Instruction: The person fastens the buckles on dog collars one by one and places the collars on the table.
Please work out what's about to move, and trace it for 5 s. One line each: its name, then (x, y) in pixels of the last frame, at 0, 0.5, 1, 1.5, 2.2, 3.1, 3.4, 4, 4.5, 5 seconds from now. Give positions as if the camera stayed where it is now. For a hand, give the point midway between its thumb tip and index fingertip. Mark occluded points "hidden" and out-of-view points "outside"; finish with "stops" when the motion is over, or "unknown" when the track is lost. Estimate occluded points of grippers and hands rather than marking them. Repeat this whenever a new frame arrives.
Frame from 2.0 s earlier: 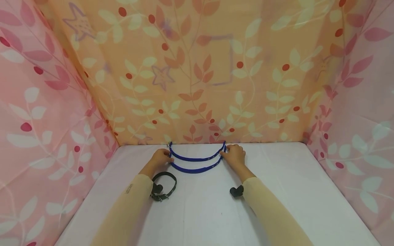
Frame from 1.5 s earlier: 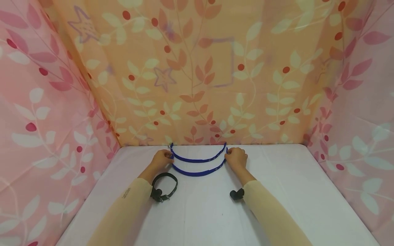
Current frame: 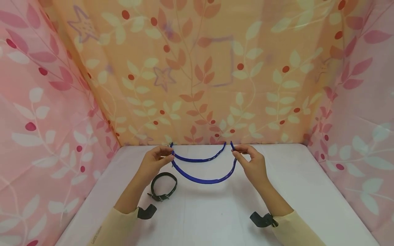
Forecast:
blue dog collar: (205, 181) (212, 188) (216, 201) (218, 203) (218, 208) (219, 211) (219, 210) (211, 202) stops
left hand: (172, 155) (181, 162) (191, 171) (193, 173) (202, 178) (209, 185) (210, 185) (199, 175) (203, 178) (207, 183)
right hand: (233, 152) (238, 155) (234, 166) (229, 175) (222, 182) (217, 187) (216, 188) (221, 184) (217, 186) (215, 189)

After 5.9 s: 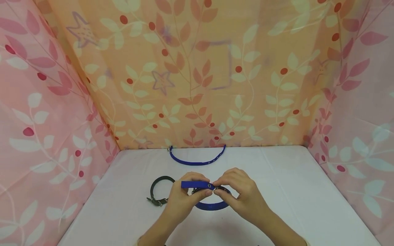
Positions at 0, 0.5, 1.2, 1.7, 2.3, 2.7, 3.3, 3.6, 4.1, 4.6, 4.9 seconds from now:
blue dog collar: (212, 206) (210, 206) (212, 205) (215, 209) (219, 208) (217, 209) (213, 212) (212, 214) (213, 219) stops
left hand: (209, 188) (203, 182) (199, 181) (205, 185) (213, 190) stops
right hand: (213, 190) (213, 193) (214, 188) (212, 191) (220, 184) (219, 181) (222, 181) (222, 182) (222, 183) (221, 187) (220, 189)

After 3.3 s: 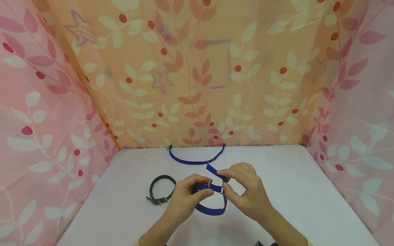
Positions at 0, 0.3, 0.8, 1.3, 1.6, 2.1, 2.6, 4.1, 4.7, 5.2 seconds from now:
blue dog collar: (212, 211) (211, 213) (212, 218) (210, 218) (210, 218) (210, 209) (210, 207) (216, 205) (216, 201) (218, 201)
left hand: (213, 187) (212, 187) (212, 188) (209, 186) (210, 187) (209, 187) (207, 187) (202, 181) (194, 174) (199, 178)
right hand: (221, 180) (222, 181) (221, 182) (220, 186) (219, 188) (217, 187) (214, 186) (216, 184) (217, 181) (219, 180)

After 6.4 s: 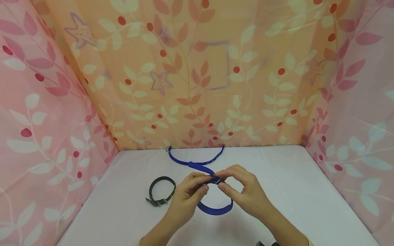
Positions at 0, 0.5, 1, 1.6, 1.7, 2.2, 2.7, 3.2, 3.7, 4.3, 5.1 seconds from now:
blue dog collar: (215, 211) (216, 211) (215, 209) (214, 211) (213, 211) (211, 213) (210, 217) (210, 219) (210, 211) (209, 199) (208, 181)
left hand: (209, 185) (213, 188) (208, 183) (211, 188) (212, 189) (210, 187) (211, 188) (212, 189) (211, 189) (206, 185) (196, 182)
right hand: (217, 181) (220, 178) (218, 179) (216, 184) (216, 184) (219, 182) (221, 187) (221, 191) (217, 188) (216, 189) (224, 186)

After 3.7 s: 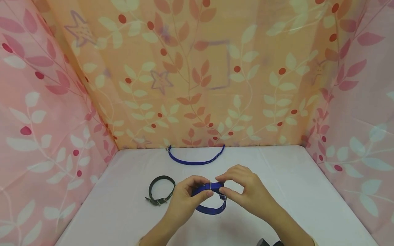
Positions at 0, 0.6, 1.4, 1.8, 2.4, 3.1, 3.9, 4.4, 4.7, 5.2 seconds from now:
blue dog collar: (210, 210) (209, 198) (209, 180) (208, 180) (211, 181) (212, 185) (210, 172) (209, 174) (209, 176) (208, 183)
left hand: (211, 189) (206, 185) (196, 181) (193, 180) (194, 173) (196, 179) (193, 171) (195, 173) (196, 176) (196, 184)
right hand: (218, 188) (216, 188) (224, 185) (224, 184) (228, 187) (225, 191) (225, 171) (221, 173) (220, 175) (219, 182)

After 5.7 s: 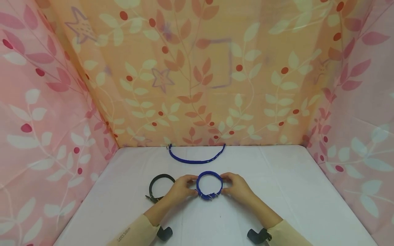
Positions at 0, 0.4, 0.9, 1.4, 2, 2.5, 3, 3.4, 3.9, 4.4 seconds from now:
left hand: (197, 187) (197, 189) (196, 190) (191, 182) (180, 159) (173, 150) (171, 152) (170, 154) (170, 153) (172, 145)
right hand: (220, 185) (220, 186) (220, 186) (223, 176) (220, 155) (221, 150) (221, 153) (220, 154) (218, 150) (219, 146)

